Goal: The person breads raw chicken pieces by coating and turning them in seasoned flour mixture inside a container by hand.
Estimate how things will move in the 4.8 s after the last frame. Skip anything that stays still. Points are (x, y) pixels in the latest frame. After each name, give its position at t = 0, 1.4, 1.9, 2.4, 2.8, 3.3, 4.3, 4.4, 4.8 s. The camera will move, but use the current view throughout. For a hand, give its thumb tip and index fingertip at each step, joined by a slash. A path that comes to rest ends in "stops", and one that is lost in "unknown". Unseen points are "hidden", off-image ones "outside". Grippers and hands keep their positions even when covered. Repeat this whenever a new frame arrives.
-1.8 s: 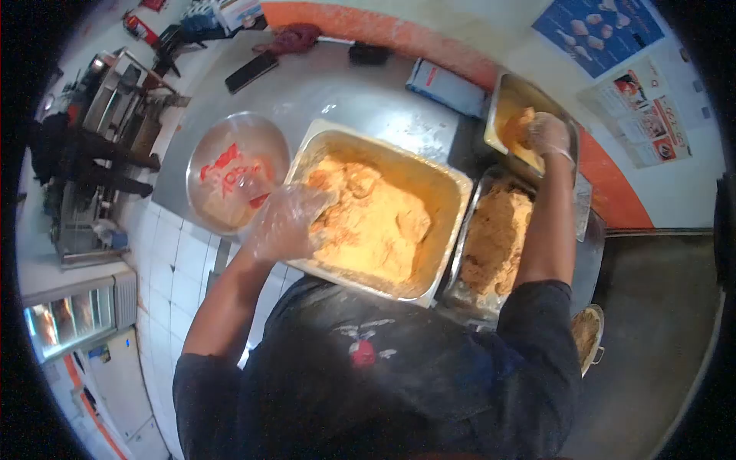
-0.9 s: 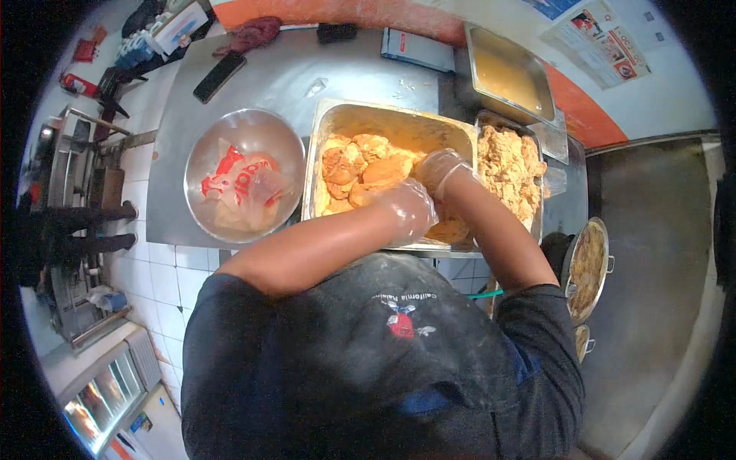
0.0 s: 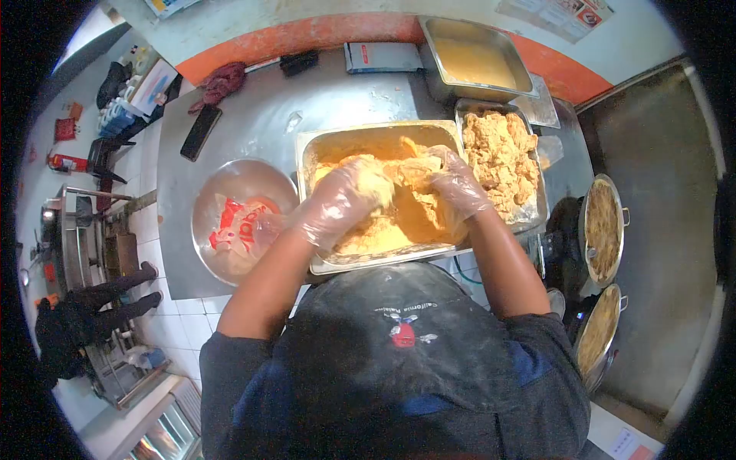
heap of floured chicken pieces: (379, 178) (362, 180) (370, 186) (367, 183) (358, 189) (359, 187) (371, 186) (372, 186) (379, 184)
left hand: (384, 200)/(390, 191) (357, 234)/(357, 191) (384, 226)/(368, 186) (402, 187)/(387, 166) (358, 206)/(344, 185) (353, 205)/(349, 176) (346, 189)/(338, 179) (347, 187)/(342, 180) (363, 186)/(364, 177)
right hand: (420, 180)/(416, 158) (409, 233)/(422, 225) (441, 203)/(432, 198) (428, 178)/(418, 162) (438, 234)/(433, 225) (405, 231)/(415, 223) (402, 228)/(405, 216) (407, 216)/(404, 199) (410, 195)/(403, 179)

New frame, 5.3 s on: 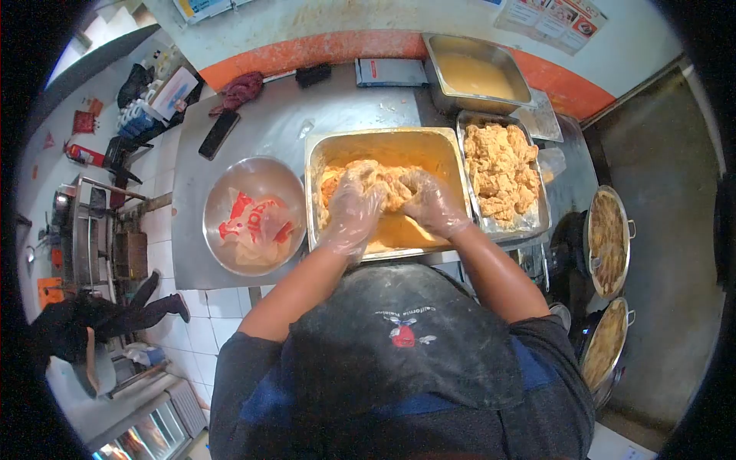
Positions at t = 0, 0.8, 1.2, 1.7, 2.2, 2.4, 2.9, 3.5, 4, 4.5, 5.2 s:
raw chicken piece: hidden (466, 77) (468, 74) (469, 73) (382, 173) (374, 192) (367, 201) hidden hidden hidden hidden
heap of floured chicken pieces: (377, 184) (355, 188) (355, 188) (355, 188) (355, 188) (355, 188) (352, 190) (374, 192) stops
left hand: (377, 186)/(368, 168) (367, 223)/(354, 199) (363, 225)/(353, 204) (364, 227)/(351, 206) (366, 227)/(353, 205) (362, 240)/(351, 233) (372, 236)/(332, 192) (374, 220)/(332, 195) (374, 177)/(342, 165) (371, 204)/(335, 194) (369, 205)/(332, 173)
right hand: (394, 206)/(393, 191) (467, 76)/(467, 72) (470, 72)/(471, 69) (473, 63)/(474, 69) (407, 143)/(406, 140) (418, 213)/(420, 195) (395, 252)/(404, 238) (396, 212)/(392, 203) (393, 181)/(408, 176) (394, 211)/(416, 205) (407, 223)/(415, 205)

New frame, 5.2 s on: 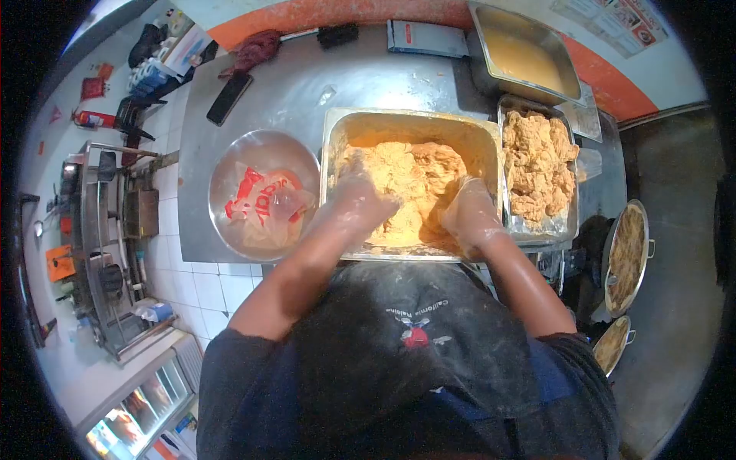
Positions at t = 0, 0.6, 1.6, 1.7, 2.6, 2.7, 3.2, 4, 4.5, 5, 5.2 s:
heap of floured chicken pieces: (405, 175) (408, 176) (410, 173) (404, 195) (406, 170) (408, 172) (405, 175) (402, 176) (401, 179) (399, 167) (391, 183)
left hand: (393, 195)/(353, 153) (399, 186)/(353, 182) (404, 177)/(381, 169) (403, 175)/(382, 177) (382, 185)/(341, 147) (393, 210)/(343, 159) (397, 232)/(380, 179) (404, 170)/(379, 155) (418, 214)/(397, 188) (405, 172)/(386, 146) (402, 173)/(382, 162)
right hand: (433, 221)/(444, 200) (437, 227)/(445, 216) (415, 177)/(437, 162) (415, 184)/(432, 175) (441, 188)/(450, 159) (445, 198)/(458, 183) (398, 238)/(406, 224) (403, 189)/(420, 161) (407, 229)/(421, 206) (413, 184)/(428, 164) (405, 206)/(412, 188)

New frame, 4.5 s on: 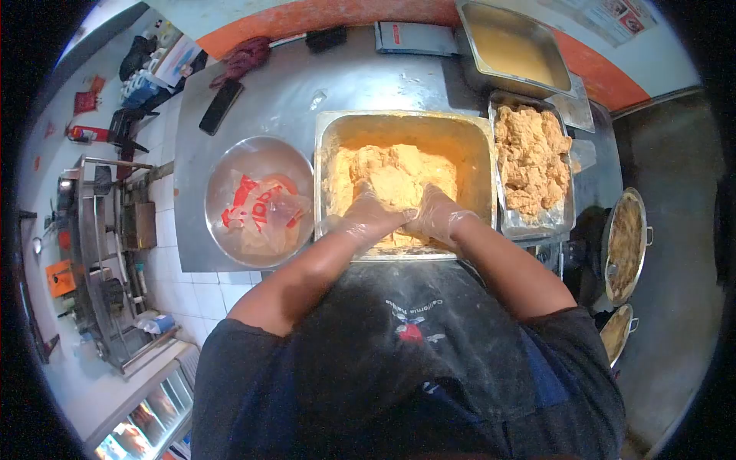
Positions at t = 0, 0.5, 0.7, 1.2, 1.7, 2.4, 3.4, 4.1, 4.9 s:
left hand: (413, 214)/(391, 189) (398, 172)/(379, 148) (396, 173)/(375, 163) (397, 216)/(363, 181) (389, 235)/(360, 168) (368, 198)/(357, 142) (406, 216)/(390, 176) (396, 182)/(360, 146) (400, 214)/(383, 173)
right hand: (403, 229)/(416, 205) (407, 184)/(421, 164) (400, 207)/(407, 188) (399, 222)/(417, 184) (432, 246)/(445, 226) (437, 192)/(453, 165) (400, 237)/(415, 207) (389, 189)/(417, 162) (382, 232)/(407, 213)

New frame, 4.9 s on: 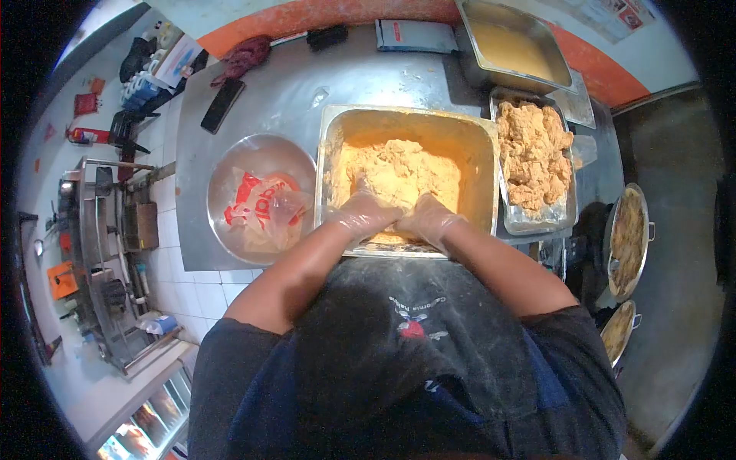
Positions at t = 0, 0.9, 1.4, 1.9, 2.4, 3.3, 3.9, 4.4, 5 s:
heap of floured chicken pieces: (398, 176) (397, 202) (401, 175) (400, 166) (397, 173) (400, 176) (400, 168) (402, 169) (403, 181)
left hand: (403, 209)/(386, 169) (400, 180)/(364, 155) (401, 222)/(391, 183) (390, 186)/(364, 140) (402, 203)/(354, 163) (411, 230)/(388, 184) (389, 213)/(376, 200) (401, 230)/(387, 225) (409, 160)/(368, 138)
right hand: (386, 227)/(410, 209) (405, 200)/(420, 179) (414, 234)/(421, 213) (415, 203)/(436, 153) (418, 226)/(446, 195) (420, 233)/(440, 224) (442, 216)/(446, 204) (396, 230)/(405, 229) (417, 178)/(443, 165)

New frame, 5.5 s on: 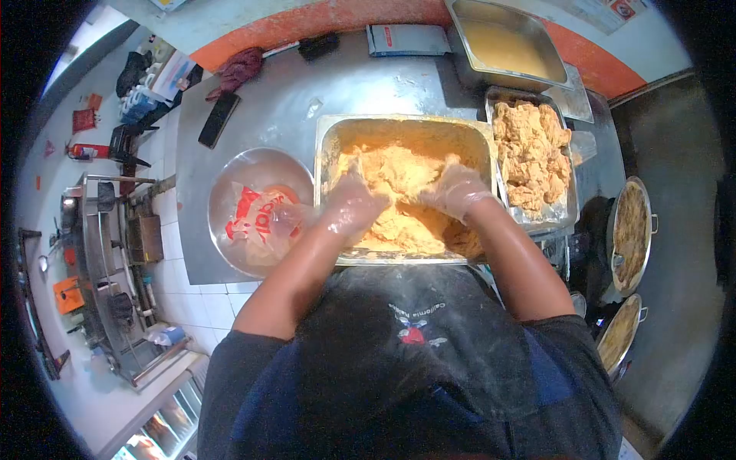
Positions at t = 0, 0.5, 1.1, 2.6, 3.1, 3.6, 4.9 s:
heap of floured chicken pieces: (399, 182) (394, 186) (391, 188) (387, 198) (396, 187) (398, 176) (394, 171)
left hand: (385, 190)/(365, 166) (392, 191)/(373, 173) (397, 173)/(373, 182) (387, 181)/(367, 177) (397, 221)/(385, 177) (399, 190)/(360, 148) (387, 210)/(351, 165)
right hand: (423, 193)/(449, 169) (405, 219)/(397, 176) (405, 204)/(408, 170) (404, 217)/(412, 185) (407, 246)/(420, 217) (410, 196)/(438, 177) (425, 202)/(441, 167)

